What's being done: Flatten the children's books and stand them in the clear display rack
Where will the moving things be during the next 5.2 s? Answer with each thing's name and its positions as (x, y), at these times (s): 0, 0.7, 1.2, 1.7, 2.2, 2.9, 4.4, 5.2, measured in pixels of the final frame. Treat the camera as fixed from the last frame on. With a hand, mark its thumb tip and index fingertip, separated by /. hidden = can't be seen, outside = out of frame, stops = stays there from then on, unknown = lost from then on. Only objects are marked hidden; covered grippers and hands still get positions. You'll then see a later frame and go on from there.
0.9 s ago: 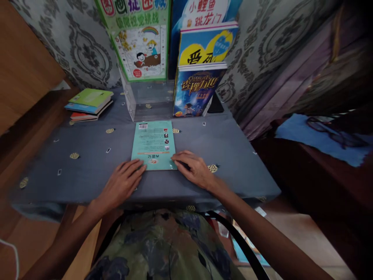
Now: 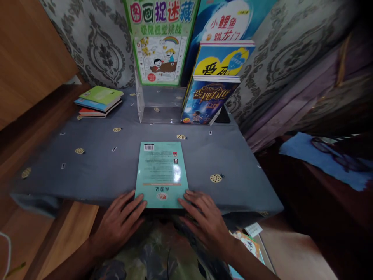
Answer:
Journey to the West book with teal back cover: (161, 173) (166, 168) (162, 119) (162, 129) (161, 138) (158, 147) (159, 149) (154, 149)
left hand: (138, 213)/(147, 200) (138, 185)/(145, 167) (137, 116)/(147, 123) unknown
right hand: (184, 212)/(177, 200) (195, 186)/(188, 170) (183, 130)/(177, 129) (179, 135)/(178, 142) (176, 139)/(179, 147) (180, 142)/(182, 148) (180, 133)/(173, 127) (185, 129)/(178, 121)

